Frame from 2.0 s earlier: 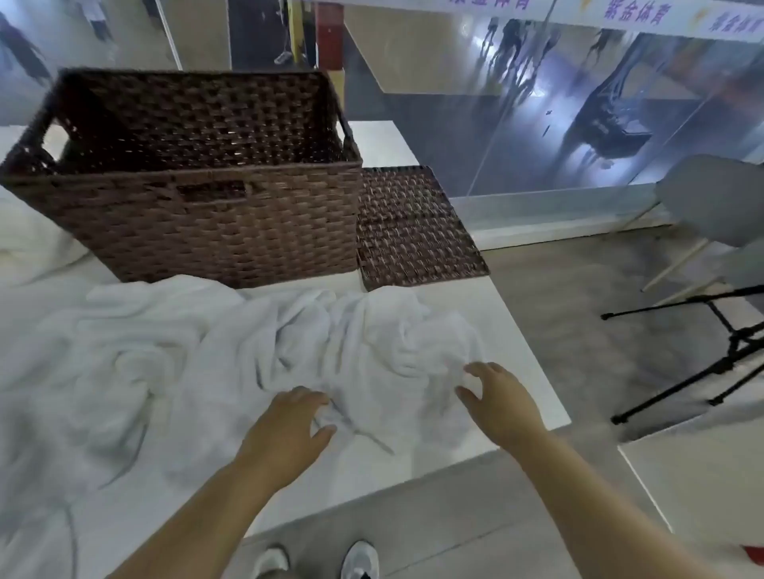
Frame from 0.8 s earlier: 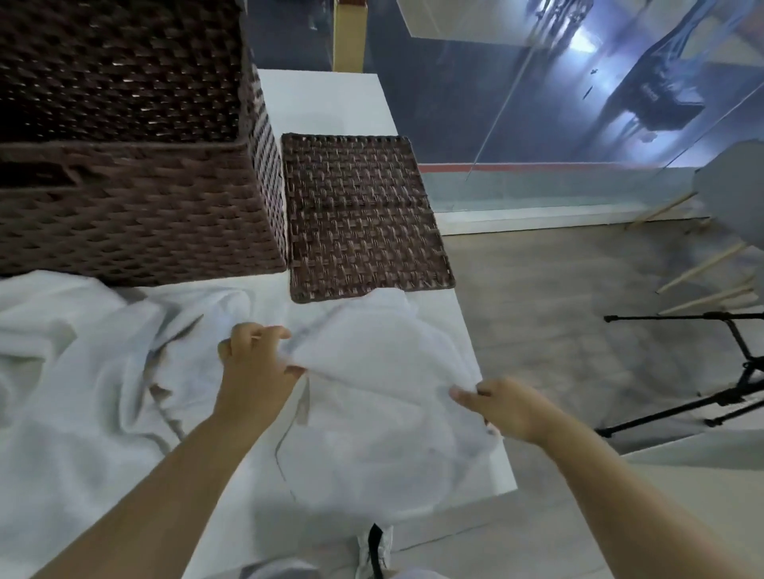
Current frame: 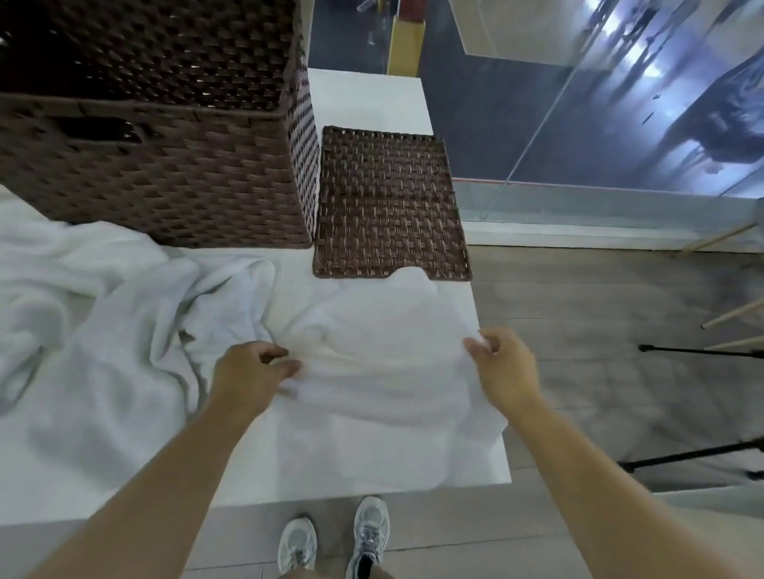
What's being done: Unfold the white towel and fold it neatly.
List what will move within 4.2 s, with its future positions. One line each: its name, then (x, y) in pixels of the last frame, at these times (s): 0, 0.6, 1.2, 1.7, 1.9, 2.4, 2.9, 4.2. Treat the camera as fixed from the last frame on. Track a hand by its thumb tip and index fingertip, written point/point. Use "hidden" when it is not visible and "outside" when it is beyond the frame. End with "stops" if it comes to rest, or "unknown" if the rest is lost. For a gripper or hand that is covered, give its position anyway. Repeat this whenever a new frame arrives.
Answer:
white towel: (384, 380) (368, 380) (366, 386) (370, 414) (367, 423) (449, 524) outside (354, 444)
left hand: (299, 358)/(286, 354) (268, 413)/(244, 395) (246, 391)/(233, 392) (225, 373)/(212, 385) (195, 342)/(190, 344) (3, 416)/outside outside (171, 342)/(156, 350)
right hand: (468, 337)/(473, 339) (433, 415)/(457, 370) (466, 426)/(487, 418) (520, 403)/(545, 425) (572, 369)/(601, 393) outside outside (539, 317)/(539, 326)

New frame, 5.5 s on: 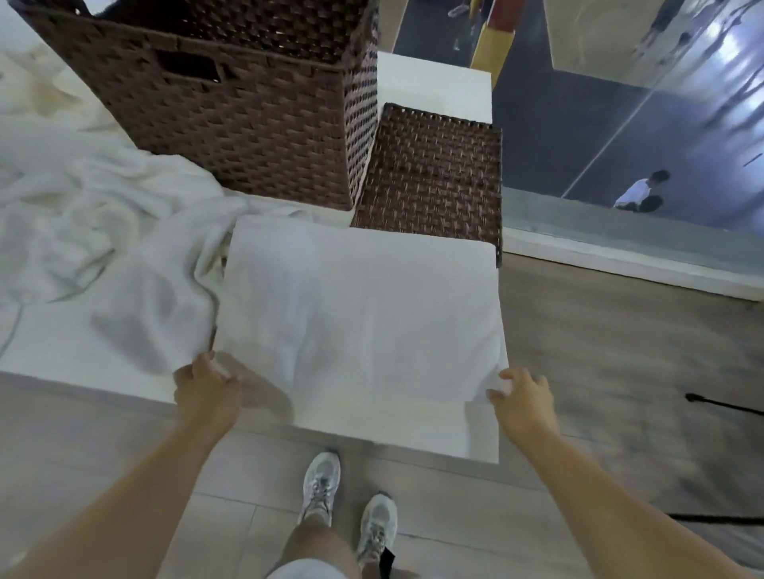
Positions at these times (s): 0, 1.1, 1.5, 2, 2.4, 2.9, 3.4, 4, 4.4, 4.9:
white towel: (362, 316) (361, 316) (363, 314) (363, 312) (367, 315) (414, 263) (449, 249) (431, 188) (407, 317) (403, 329)
left hand: (232, 378)/(210, 362) (238, 357)/(231, 381) (244, 352)/(243, 376) (229, 363)/(226, 388) (194, 328)/(190, 322) (190, 185)/(166, 140) (182, 99)/(198, 117) (189, 53)/(210, 63) (243, 288)/(237, 307) (277, 261)/(275, 267)
right hand: (494, 389)/(503, 375) (489, 389)/(505, 375) (488, 387)/(502, 397) (527, 377)/(525, 392) (551, 348)/(539, 336) (659, 226)/(662, 210) outside (745, 163)/(732, 165) (588, 319)/(581, 321) (555, 318)/(554, 333)

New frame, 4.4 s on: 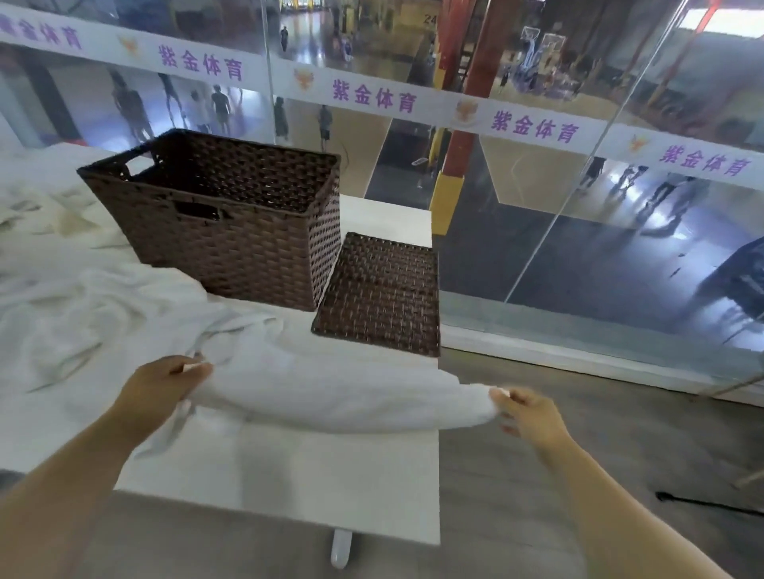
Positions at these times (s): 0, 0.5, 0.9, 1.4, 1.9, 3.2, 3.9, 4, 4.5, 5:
white towel: (346, 392) (348, 404) (352, 406) (361, 417) (349, 385) (374, 368) (383, 396) (382, 396) (382, 404) (396, 401)
left hand: (213, 368)/(206, 384) (245, 349)/(242, 355) (270, 356)/(267, 343) (324, 384)/(321, 370) (312, 382)/(300, 377) (328, 424)/(328, 402) (298, 552)/(330, 483) (296, 547)/(333, 480) (342, 491)/(340, 486) (375, 438)/(360, 430)
right hand: (493, 392)/(488, 395) (478, 397)/(478, 410) (469, 407)/(476, 411) (447, 435)/(464, 462) (446, 359)/(455, 364) (386, 414)/(394, 383) (393, 541)/(385, 475) (396, 546)/(388, 487) (404, 528)/(391, 502) (431, 402)/(425, 413)

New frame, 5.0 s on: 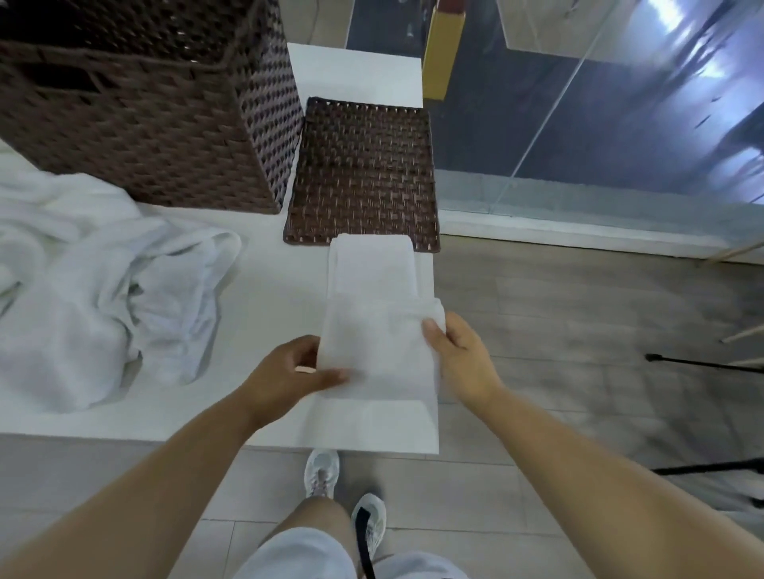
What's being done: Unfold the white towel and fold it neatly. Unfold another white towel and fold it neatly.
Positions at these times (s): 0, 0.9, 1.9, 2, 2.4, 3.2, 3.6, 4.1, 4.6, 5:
white towel: (378, 328) (377, 305) (367, 316) (361, 313) (353, 320) (357, 288) stops
white towel: (119, 304) (119, 304) (119, 304) (119, 304) (119, 304) (119, 304) (119, 304) (119, 304) (135, 339) (136, 342)
left hand: (356, 374)/(341, 360) (352, 278)/(337, 262) (337, 302)/(332, 303) (335, 311)/(331, 317) (317, 318)/(321, 308) (295, 318)/(289, 311) (174, 367)/(171, 368) (67, 301)/(63, 270) (86, 318)/(97, 316) (117, 306)/(104, 302)
right hand: (424, 320)/(418, 334) (400, 270)/(420, 255) (368, 306)/(398, 290) (382, 297)/(393, 275) (376, 329)/(391, 304) (380, 300)/(393, 284) (278, 346)/(287, 318) (126, 279)/(153, 257) (176, 316)/(185, 292) (159, 305)/(174, 304)

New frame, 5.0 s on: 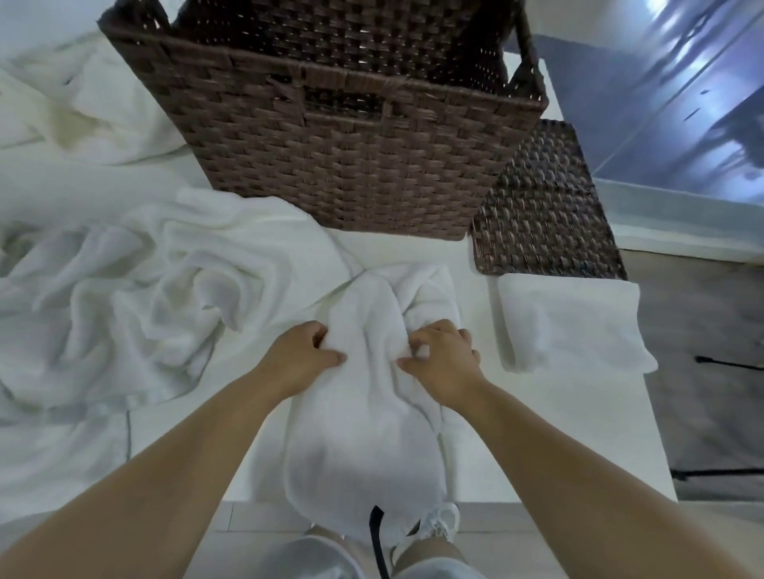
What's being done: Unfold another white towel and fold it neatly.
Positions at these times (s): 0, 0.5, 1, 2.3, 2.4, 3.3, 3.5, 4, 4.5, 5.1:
white towel: (370, 394) (343, 313) (376, 361) (373, 362) (373, 360) (416, 363) (415, 389) (481, 438) (491, 511) (386, 462)
left hand: (345, 354)/(330, 349) (291, 247)/(273, 255) (309, 355)/(298, 376) (309, 321)/(288, 332) (297, 305)/(277, 318) (186, 223)/(175, 260) (98, 205)/(120, 269) (222, 418)/(82, 310) outside (177, 285)/(168, 298)
right hand: (400, 355)/(407, 351) (428, 239)/(431, 230) (452, 413)/(461, 396) (426, 303)/(449, 319) (433, 291)/(464, 298) (654, 238)/(639, 225) (656, 275)/(661, 224) outside outside (588, 302)/(589, 311)

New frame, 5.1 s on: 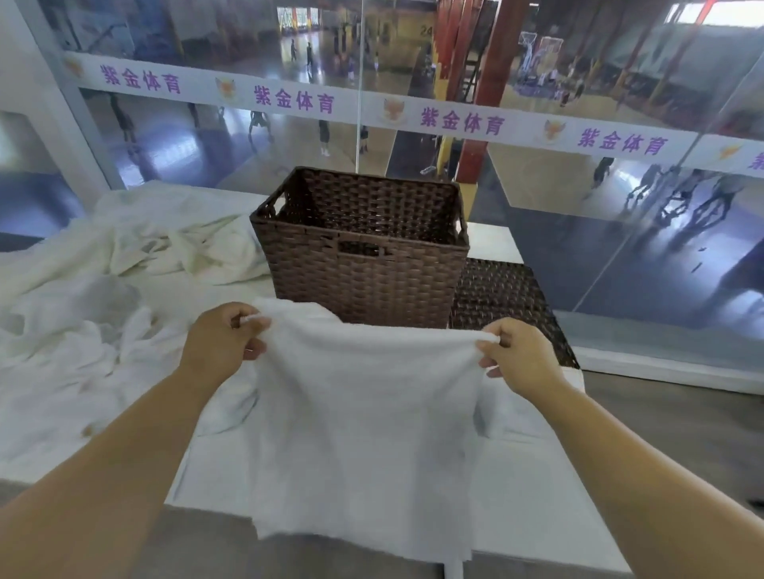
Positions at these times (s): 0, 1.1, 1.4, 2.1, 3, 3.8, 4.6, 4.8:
white towel: (364, 436) (372, 399) (370, 408) (373, 381) (373, 395) (365, 392) (382, 457) (389, 473)
left hand: (268, 318)/(264, 323) (304, 438)/(296, 429) (298, 489)/(269, 462) (298, 400)/(289, 407) (294, 456)/(283, 449) (275, 419)/(274, 413) (264, 306)/(248, 330) (264, 301)/(265, 315)
right hand: (483, 340)/(481, 343) (445, 444)/(445, 442) (452, 498)/(460, 462) (463, 423)/(464, 432) (451, 466)/(458, 474) (464, 444)/(467, 443) (542, 336)/(544, 352) (550, 335)/(555, 355)

